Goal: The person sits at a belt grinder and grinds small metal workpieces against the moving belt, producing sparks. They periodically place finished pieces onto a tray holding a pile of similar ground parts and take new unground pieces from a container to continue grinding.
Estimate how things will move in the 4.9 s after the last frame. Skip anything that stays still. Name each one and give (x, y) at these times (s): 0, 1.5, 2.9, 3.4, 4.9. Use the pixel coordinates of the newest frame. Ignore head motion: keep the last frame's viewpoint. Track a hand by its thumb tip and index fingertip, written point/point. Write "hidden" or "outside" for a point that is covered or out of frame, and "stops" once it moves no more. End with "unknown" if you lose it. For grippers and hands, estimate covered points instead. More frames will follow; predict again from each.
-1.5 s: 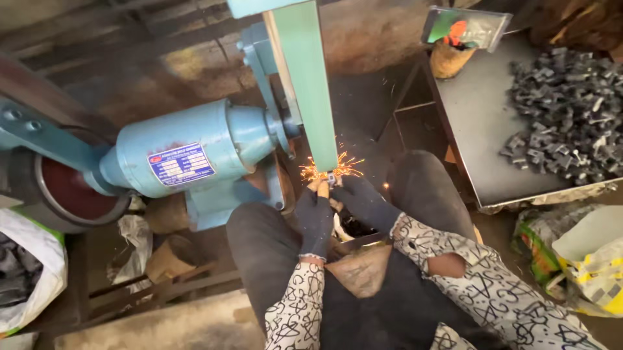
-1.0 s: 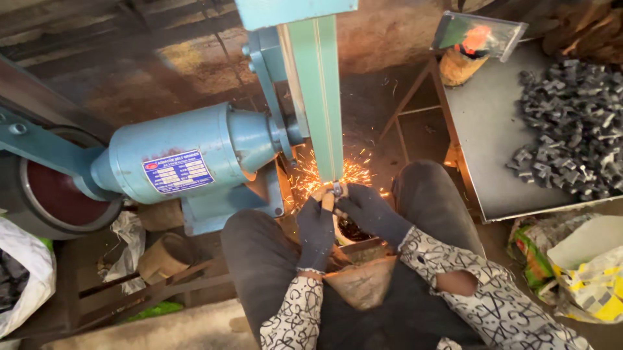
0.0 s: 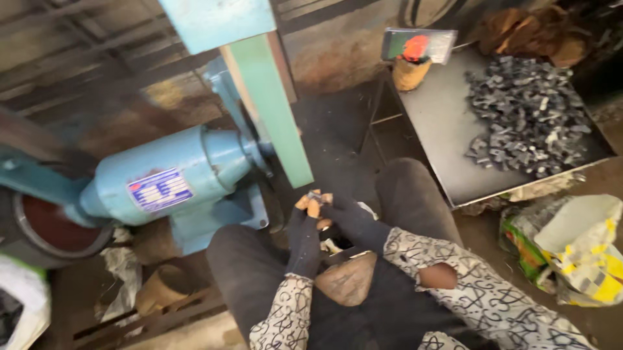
left hand: (313, 202)/(317, 194) (311, 197)/(312, 196) (349, 217)/(348, 217) (298, 211)/(305, 204) (306, 204)/(308, 198)
right hand: (320, 206)/(315, 208) (319, 192)/(319, 193) (429, 130)/(436, 124) (317, 218)/(322, 220) (315, 209)/(315, 212)

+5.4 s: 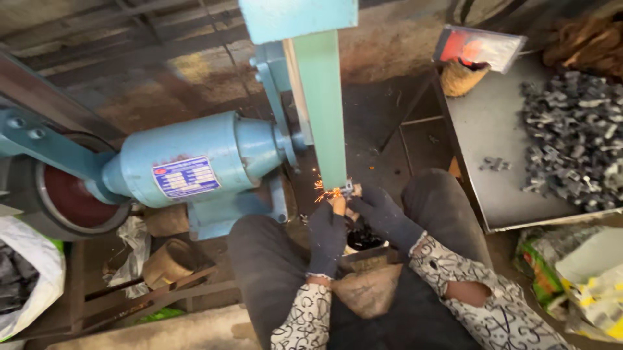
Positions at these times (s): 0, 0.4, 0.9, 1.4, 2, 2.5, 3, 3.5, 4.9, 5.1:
small cross-shaped metal workpiece: (348, 190) (346, 190) (343, 198) (354, 191) (351, 203) (349, 191) hidden hidden hidden hidden
small cross-shaped metal workpiece: (495, 164) (495, 164) (495, 164) (495, 164) (495, 164) (495, 164) (449, 185) (391, 211) (341, 197) (346, 190)
left hand: (339, 203)/(341, 207) (341, 203)/(339, 195) (336, 200)/(340, 194) (340, 200)/(340, 195) (342, 209)/(337, 198) (341, 198)/(343, 196) (375, 235)/(370, 231) (343, 206)/(366, 212) (335, 204)/(340, 198) (340, 199)/(345, 199)
right hand: (349, 200)/(345, 199) (353, 198)/(349, 192) (350, 202)/(344, 206) (360, 200)/(356, 196) (353, 209)/(351, 210) (355, 190)/(355, 189) (452, 177)/(459, 152) (385, 215)/(382, 192) (345, 210)/(342, 206) (348, 202)/(342, 200)

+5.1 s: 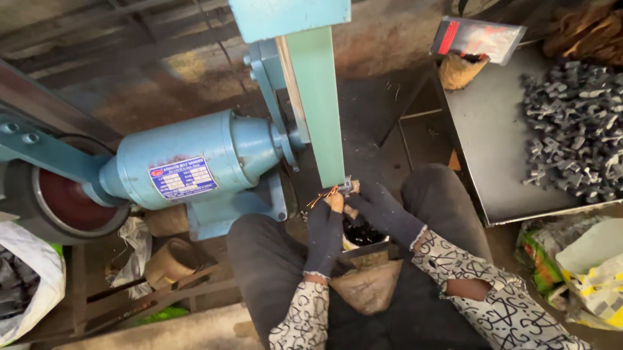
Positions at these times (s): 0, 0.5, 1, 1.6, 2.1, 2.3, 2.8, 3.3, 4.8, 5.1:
small cross-shaped metal workpiece: (346, 187) (348, 195) (338, 189) (352, 200) (343, 190) (344, 186) hidden hidden hidden hidden
left hand: (339, 196)/(345, 196) (342, 198)/(344, 191) (332, 193)/(340, 191) (340, 196)/(346, 192) (336, 196)/(336, 190) (337, 192)/(341, 192) (350, 198)/(342, 197) (392, 271)/(370, 236) (394, 289)/(388, 250) (384, 279)/(377, 244)
right hand: (348, 198)/(342, 197) (353, 202)/(351, 194) (348, 195)/(348, 197) (364, 203)/(359, 187) (348, 192)/(345, 193) (349, 191)/(347, 194) (370, 192)/(370, 187) (418, 304)/(437, 296) (412, 314)/(409, 288) (410, 289)/(408, 257)

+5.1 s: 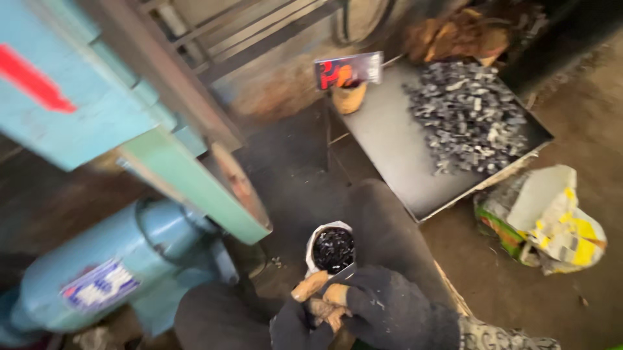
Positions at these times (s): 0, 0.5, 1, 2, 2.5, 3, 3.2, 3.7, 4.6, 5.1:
left hand: (337, 312)/(321, 279) (324, 265)/(315, 247) (329, 263)/(324, 252) (321, 251)/(328, 245) (266, 257)/(275, 249) (272, 254)/(278, 243) (270, 250)/(273, 241) (274, 248)/(278, 242) (279, 248)/(280, 236) (272, 243)/(279, 238)
right hand: (344, 321)/(329, 292) (501, 128)/(537, 110) (472, 126)/(492, 119) (421, 128)/(424, 121) (277, 279)/(284, 276) (281, 258)/(276, 260) (277, 252)/(275, 251) (284, 250)/(286, 252) (291, 250)/(292, 239) (286, 241)/(286, 245)

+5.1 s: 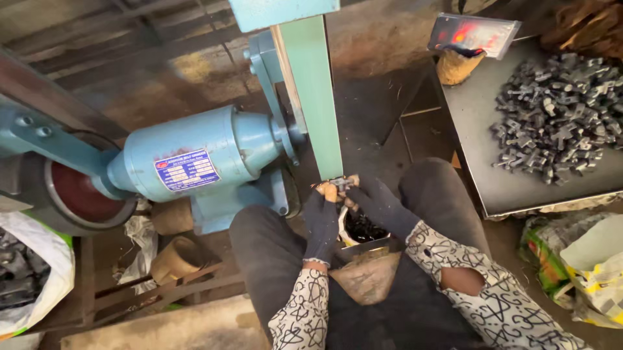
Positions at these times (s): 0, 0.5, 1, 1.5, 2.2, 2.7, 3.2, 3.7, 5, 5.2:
small cross-shaped metal workpiece: (342, 184) (357, 181) (349, 192) (349, 181) hidden hidden hidden hidden hidden hidden
left hand: (333, 189)/(339, 187) (346, 186)/(346, 187) (340, 198)/(333, 187) (342, 190)/(345, 188) (383, 232)/(373, 230) (339, 194)/(349, 189) (324, 194)/(334, 189) (331, 190)/(337, 190) stops
right hand: (348, 191)/(345, 196) (361, 191)/(357, 187) (353, 195)/(350, 196) (353, 184)/(351, 186) (484, 139)/(485, 133) (347, 208)/(357, 203) (340, 207)/(337, 209) (338, 197)/(336, 201) (348, 195)/(344, 195) (348, 189)/(347, 188)

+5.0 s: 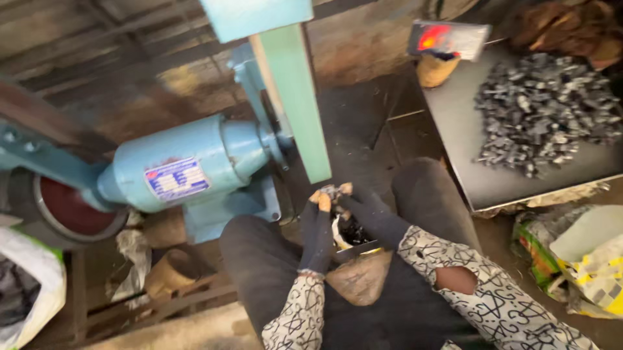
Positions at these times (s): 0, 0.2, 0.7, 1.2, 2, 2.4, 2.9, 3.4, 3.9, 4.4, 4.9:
small cross-shaped metal workpiece: (332, 192) (330, 187) (344, 186) (340, 197) (337, 177) hidden hidden hidden hidden hidden hidden
small cross-shaped metal workpiece: hidden hidden hidden hidden hidden hidden hidden (327, 204) (327, 190) (336, 183) (336, 195)
left hand: (325, 195)/(328, 189) (322, 193)/(327, 190) (334, 195)/(331, 193) (329, 202)/(327, 193) (331, 193)/(331, 191) (369, 240)/(362, 235) (323, 199)/(334, 194) (318, 201)/(323, 194) (320, 194)/(327, 194) (330, 196)/(335, 199) (331, 201)/(333, 190)
right hand: (338, 198)/(334, 198) (338, 192)/(337, 192) (351, 193)/(346, 190) (343, 203)/(339, 200) (339, 179)/(334, 179) (476, 159)/(471, 140) (350, 209)/(342, 193) (328, 211)/(329, 219) (329, 200)/(331, 202) (338, 193)/(334, 193) (340, 203)/(339, 191)

